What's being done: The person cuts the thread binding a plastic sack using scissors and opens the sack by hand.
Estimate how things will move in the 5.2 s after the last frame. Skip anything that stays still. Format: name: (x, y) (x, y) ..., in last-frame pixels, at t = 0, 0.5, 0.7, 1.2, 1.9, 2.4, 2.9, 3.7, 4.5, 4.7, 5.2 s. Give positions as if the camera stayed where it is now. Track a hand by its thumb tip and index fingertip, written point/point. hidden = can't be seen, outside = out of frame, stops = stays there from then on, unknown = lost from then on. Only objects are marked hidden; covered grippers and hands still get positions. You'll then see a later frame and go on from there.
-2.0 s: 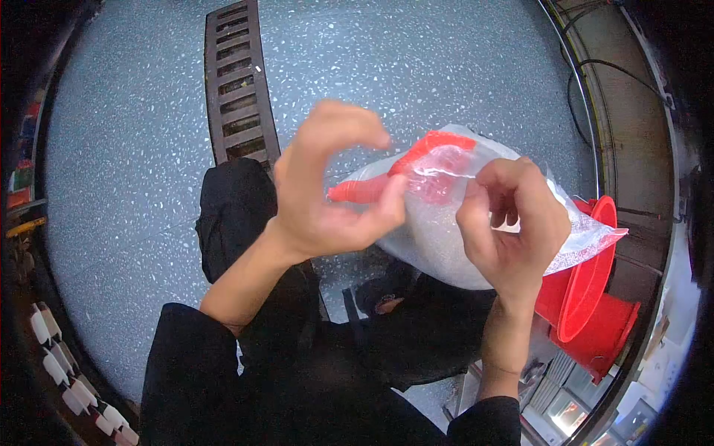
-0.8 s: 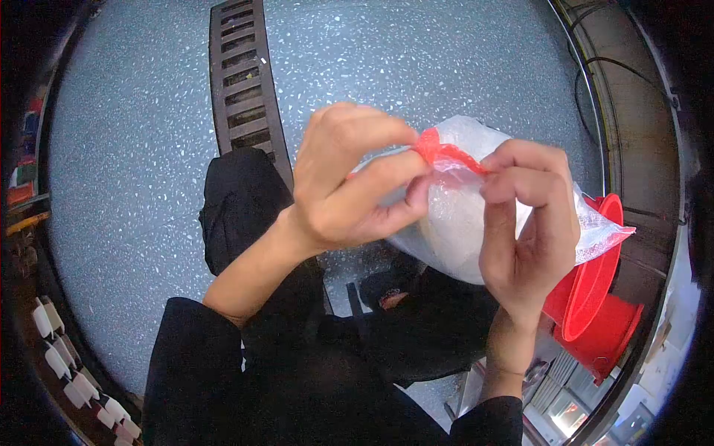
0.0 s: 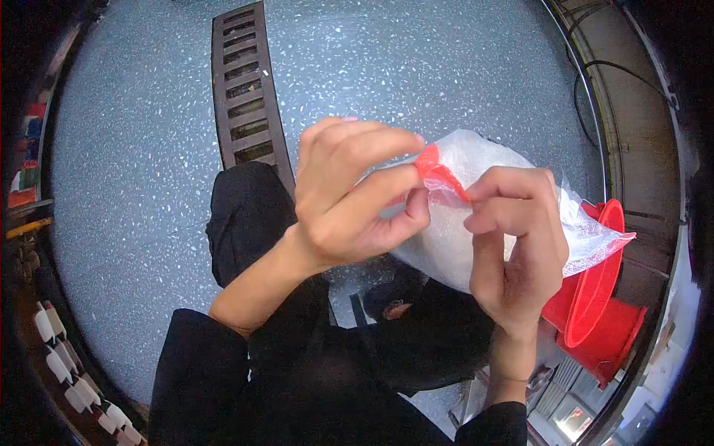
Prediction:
white woven plastic sack with red trim: (480, 214) (482, 216) (483, 217) (477, 216) (477, 217) (477, 217) (476, 219) (490, 218) (537, 245) (529, 240) (532, 229)
left hand: (411, 183)/(410, 175) (386, 188)/(385, 186) (373, 183)/(369, 160) (412, 195)/(423, 176) (407, 187)/(416, 170) (412, 191)/(422, 173) (413, 196)/(422, 179) (418, 195)/(426, 183) (433, 245)/(436, 215) (428, 241)/(439, 223) (418, 241)/(417, 231)
right hand: (467, 214)/(476, 213) (498, 190)/(504, 191) (500, 190)/(505, 189) (472, 211)/(474, 191) (471, 215)/(488, 197) (463, 202)/(472, 193) (461, 208)/(471, 190) (490, 200)/(504, 165) (456, 241)/(462, 233) (463, 235)/(470, 233) (463, 235)/(466, 217)

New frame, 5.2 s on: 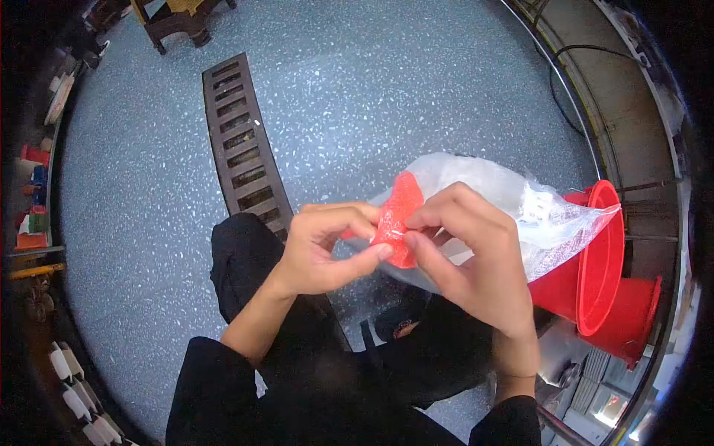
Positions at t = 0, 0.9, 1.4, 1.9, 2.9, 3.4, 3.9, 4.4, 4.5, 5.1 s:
white woven plastic sack with red trim: (482, 223) (474, 222) (481, 229) (529, 232) (477, 217) (480, 216) (519, 222) (517, 220) (516, 220) (479, 210)
left hand: (386, 252)/(383, 243) (383, 247)/(385, 233) (380, 250)/(380, 223) (400, 201)/(411, 200) (375, 201)/(394, 205) (379, 206)/(388, 209) (373, 205)/(381, 205) (379, 204)/(384, 198) (375, 192)/(379, 190) (376, 197)/(384, 197)
right hand: (417, 240)/(415, 224) (416, 231)/(415, 217) (420, 235)/(421, 227) (443, 260)/(458, 244) (411, 221)/(418, 206) (413, 224)/(416, 209) (400, 229)/(418, 213) (408, 227)/(426, 217) (416, 224)/(431, 215) (413, 212)/(420, 197)

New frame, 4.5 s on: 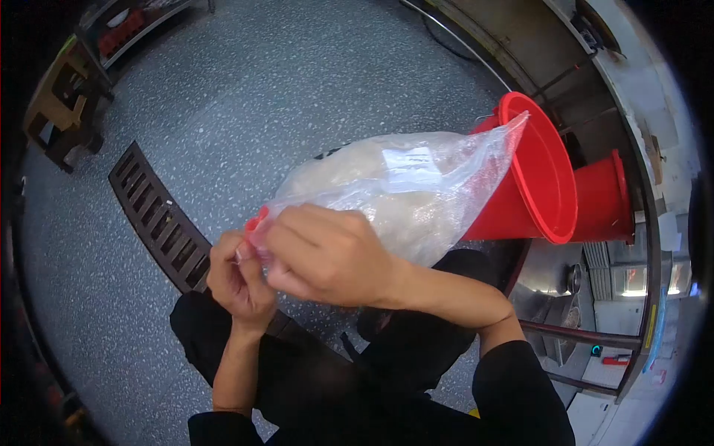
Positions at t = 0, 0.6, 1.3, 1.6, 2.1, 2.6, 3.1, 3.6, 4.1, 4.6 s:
white woven plastic sack with red trim: (388, 198) (321, 220) (314, 227) (318, 230) (318, 228) (321, 228) (323, 230) (315, 237) stops
left hand: (240, 245)/(246, 239) (236, 253)/(246, 248) (234, 251)/(246, 239) (256, 256)/(250, 241) (255, 255)/(251, 244) (258, 254)/(254, 244) (262, 258)/(257, 250) (247, 252)/(242, 240) (258, 263)/(247, 250) (251, 259)/(242, 256)
right hand: (279, 259)/(282, 247) (271, 249)/(262, 238) (272, 245)/(255, 230) (272, 254)/(258, 243) (281, 253)/(267, 240) (280, 252)/(267, 244) (285, 254)/(270, 246) (296, 252)/(288, 246) (280, 252)/(268, 243) (272, 252)/(260, 243)

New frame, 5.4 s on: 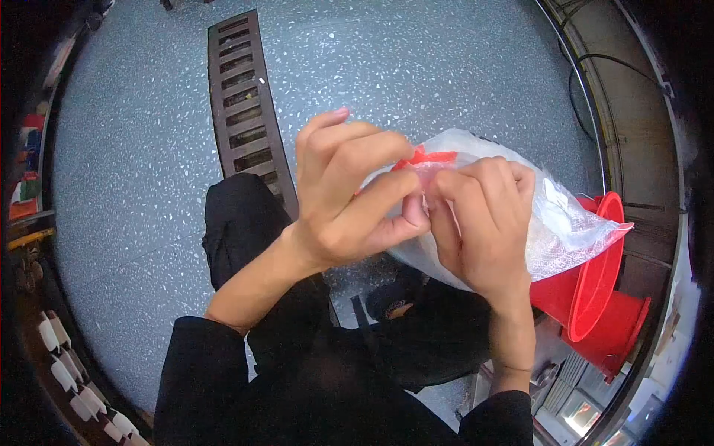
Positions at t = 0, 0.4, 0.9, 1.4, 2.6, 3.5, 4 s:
white woven plastic sack with red trim: (489, 214) (496, 212) (494, 213) (491, 213) (545, 224) (563, 251) (566, 255)
left hand: (399, 186)/(409, 182) (401, 186)/(407, 186) (413, 193)/(407, 195) (408, 198)/(408, 197) (389, 173)/(395, 166) (620, 244)/(627, 239) (603, 245)/(611, 250)
right hand: (431, 201)/(437, 188) (430, 201)/(437, 183) (426, 211)/(440, 191) (427, 217)/(437, 199) (454, 211)/(477, 197) (615, 246)/(622, 244) (603, 269)/(615, 266)

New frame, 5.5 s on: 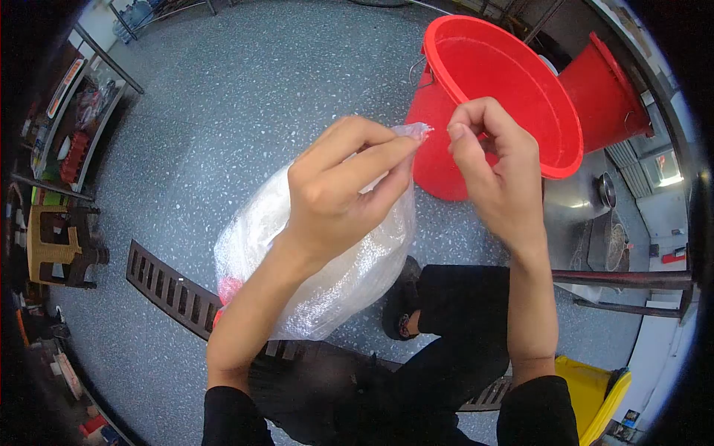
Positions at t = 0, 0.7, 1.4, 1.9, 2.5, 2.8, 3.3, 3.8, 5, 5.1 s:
left hand: (397, 152)/(414, 137) (401, 161)/(418, 148) (397, 153)/(410, 137) (387, 138)/(389, 126) (396, 150)/(400, 134) (397, 151)/(402, 135) (393, 151)/(395, 135) (390, 150)/(403, 138) (406, 127)/(411, 114) (408, 124)/(410, 112)
right hand: (450, 129)/(455, 131) (431, 150)/(439, 144) (427, 138)/(423, 141) (437, 120)/(431, 121) (458, 109)/(444, 119) (431, 130)/(423, 122) (425, 141)/(429, 122) (431, 122)/(442, 112) (426, 121)/(422, 118) (429, 119)/(419, 118)

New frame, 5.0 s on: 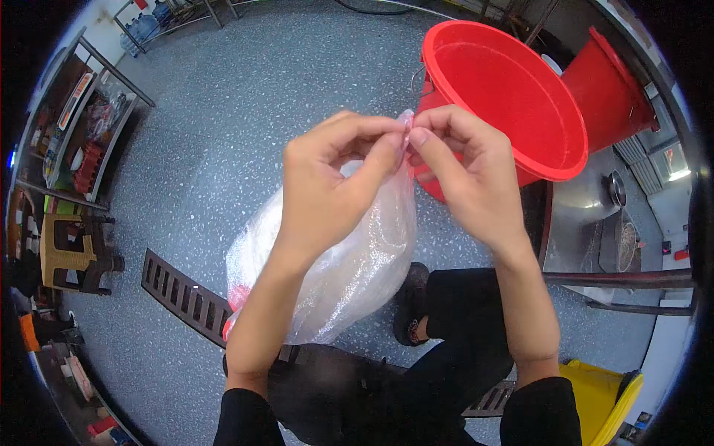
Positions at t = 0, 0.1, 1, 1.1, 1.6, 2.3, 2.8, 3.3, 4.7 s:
left hand: (395, 141)/(400, 128) (397, 138)/(400, 126) (383, 127)/(382, 123) (392, 133)/(394, 123) (401, 131)/(402, 123) (414, 144)/(418, 132) (410, 139)/(409, 126) (393, 136)/(395, 135) (388, 137)/(392, 127)
right hand: (414, 135)/(411, 131) (416, 133)/(409, 132) (414, 127)/(402, 133) (417, 126)/(405, 132) (428, 121)/(420, 132) (432, 124)/(427, 132) (428, 122)/(415, 131) (415, 125)/(408, 132) (403, 104)/(397, 101)

